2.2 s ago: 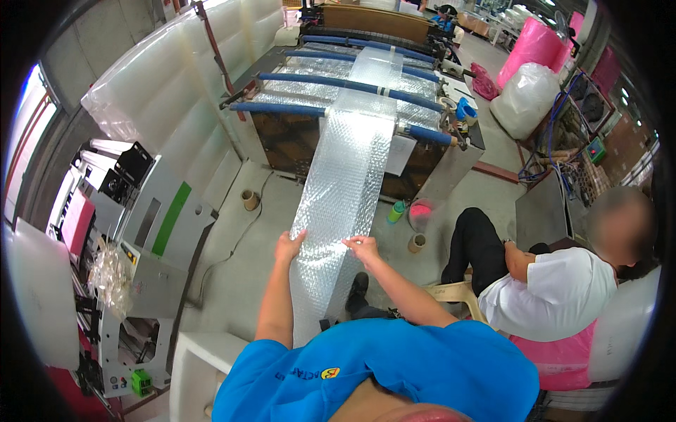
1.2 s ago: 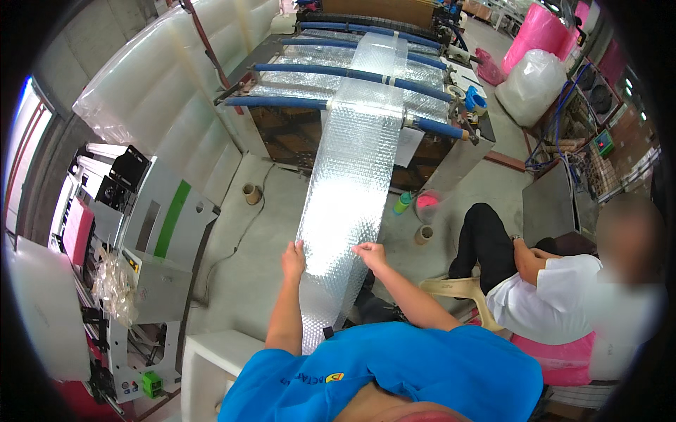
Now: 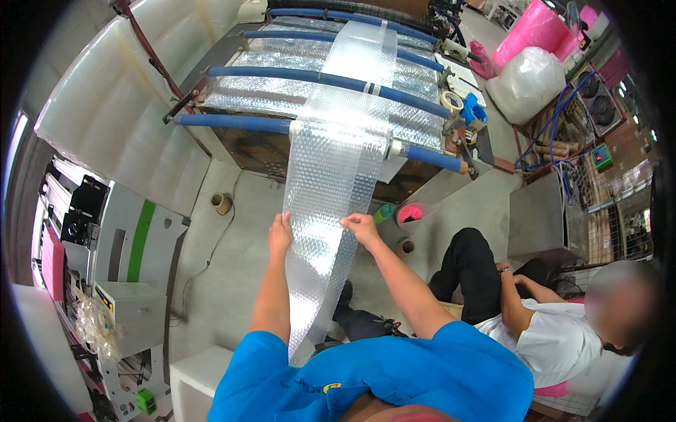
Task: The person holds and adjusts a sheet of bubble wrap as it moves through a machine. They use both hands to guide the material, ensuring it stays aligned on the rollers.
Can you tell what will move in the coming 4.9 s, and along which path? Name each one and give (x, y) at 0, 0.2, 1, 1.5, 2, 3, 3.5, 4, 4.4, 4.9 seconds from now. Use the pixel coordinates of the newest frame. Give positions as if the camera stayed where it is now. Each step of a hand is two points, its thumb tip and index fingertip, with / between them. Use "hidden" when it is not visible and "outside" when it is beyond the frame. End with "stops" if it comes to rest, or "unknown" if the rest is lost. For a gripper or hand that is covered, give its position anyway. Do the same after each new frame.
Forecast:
long clear bubble wrap sheet: (328, 190) (328, 186) (312, 243) (306, 260) (321, 226) (330, 189) (327, 200) (311, 242) (309, 252) (319, 230)
left hand: (287, 215)/(284, 221) (287, 199)/(283, 207) (273, 306)/(257, 300) (256, 309)/(253, 309) (275, 299)/(270, 301) (286, 231)/(283, 235) (289, 272)/(275, 271) (268, 299)/(257, 298) (263, 301)/(254, 296) (281, 297)/(273, 294)
right hand: (343, 223)/(346, 223) (346, 206)/(346, 207) (323, 304)/(324, 299) (326, 317)/(325, 313) (327, 301)/(330, 301) (342, 234)/(344, 234) (326, 281)/(330, 281) (321, 308)/(328, 312) (320, 315)/(324, 307) (323, 305)/(329, 306)

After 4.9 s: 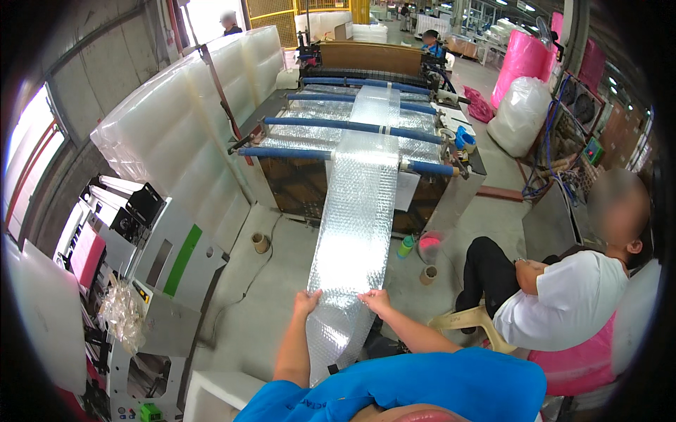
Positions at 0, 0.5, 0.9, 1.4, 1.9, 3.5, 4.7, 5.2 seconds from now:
long clear bubble wrap sheet: (354, 232) (356, 230) (358, 216) (361, 201) (354, 218) (358, 229) (359, 216) (352, 224)
left hand: (321, 292)/(312, 294) (324, 300)/(315, 307) (328, 262)/(320, 269) (335, 226)/(327, 236) (327, 279)/(314, 285) (318, 298)/(313, 304) (336, 254)/(325, 258) (328, 273)/(318, 274)
right hand: (358, 296)/(363, 299) (360, 304)/(364, 307) (366, 261)/(369, 264) (371, 227)/(373, 229) (355, 283)/(358, 283) (362, 302)/(363, 303) (364, 265)/(366, 268) (357, 267)/(362, 270)

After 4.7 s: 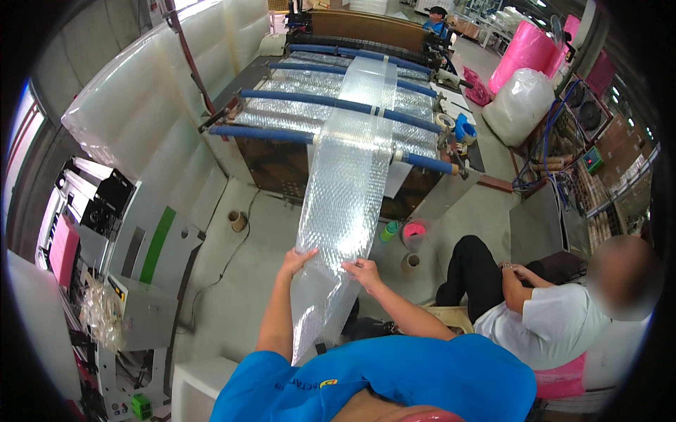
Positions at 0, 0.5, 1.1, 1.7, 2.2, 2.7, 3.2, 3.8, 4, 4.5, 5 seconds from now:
long clear bubble wrap sheet: (342, 209) (334, 222) (326, 238) (340, 214) (344, 196) (341, 198) (332, 224) (328, 244) (327, 245) (334, 224) (343, 210)
left hand: (315, 251)/(303, 252) (306, 274)/(295, 270) (283, 294)/(282, 293) (297, 296)/(289, 302) (309, 241)/(301, 247) (313, 257)/(300, 254) (302, 290)/(288, 279) (288, 297)/(280, 292) (292, 301)/(284, 295) (296, 296)/(287, 295) (305, 266)/(296, 269)
right hand: (345, 265)/(347, 268) (337, 271)/(343, 273) (337, 289)/(339, 290) (341, 298)/(345, 300) (353, 240)/(356, 242) (350, 252)/(352, 247) (335, 300)/(339, 298) (339, 308)/(340, 308) (342, 308)/(343, 309) (338, 307)/(340, 307) (347, 275)/(350, 276)

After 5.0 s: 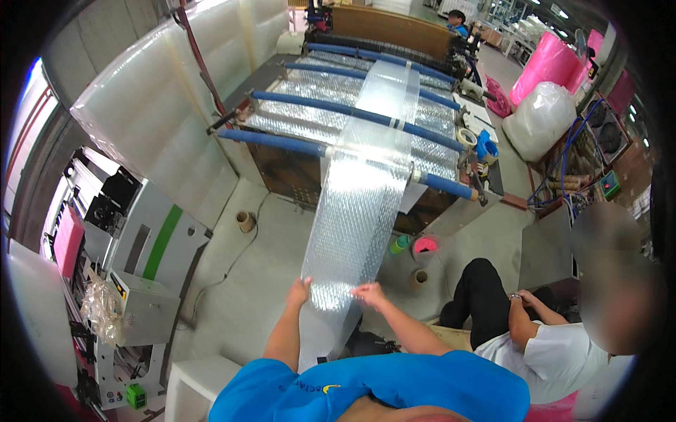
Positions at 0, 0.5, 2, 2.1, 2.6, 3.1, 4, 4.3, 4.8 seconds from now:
long clear bubble wrap sheet: (354, 224) (343, 200) (347, 240) (342, 239) (350, 230) (352, 218) (347, 240) (335, 255) (334, 258)
left hand: (309, 279)/(301, 280) (297, 231)/(298, 241) (298, 293)/(293, 292) (296, 294)/(291, 293) (303, 299)/(298, 303) (313, 253)/(307, 259) (312, 298)/(300, 291) (278, 295)/(266, 291) (302, 298)/(291, 292)
right hand: (352, 292)/(355, 293) (351, 244)/(354, 243) (419, 322)/(424, 320) (380, 303)/(386, 302) (361, 288)/(362, 290) (375, 244)/(375, 246) (351, 309)/(350, 312) (353, 312)/(350, 320) (356, 309)/(357, 315)

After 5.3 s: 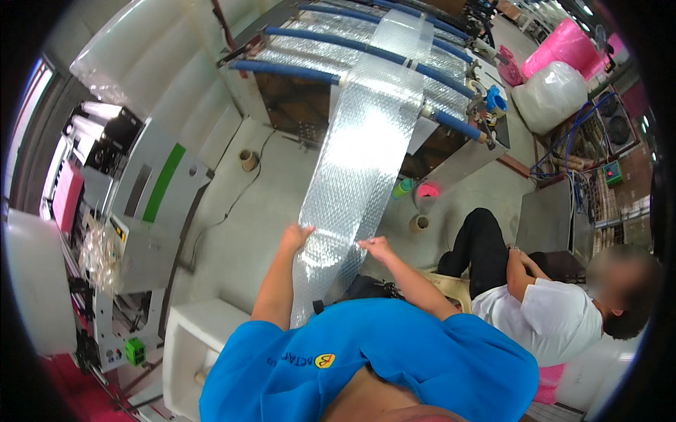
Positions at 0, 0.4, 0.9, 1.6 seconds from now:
long clear bubble wrap sheet: (354, 169) (359, 163) (365, 147) (351, 171)
left hand: (313, 228)/(297, 229) (316, 232)/(301, 241) (329, 173)/(316, 176) (310, 231)/(293, 224)
right hand: (359, 243)/(364, 248) (359, 245)/(361, 245) (378, 186)/(377, 189) (354, 235)/(352, 237)

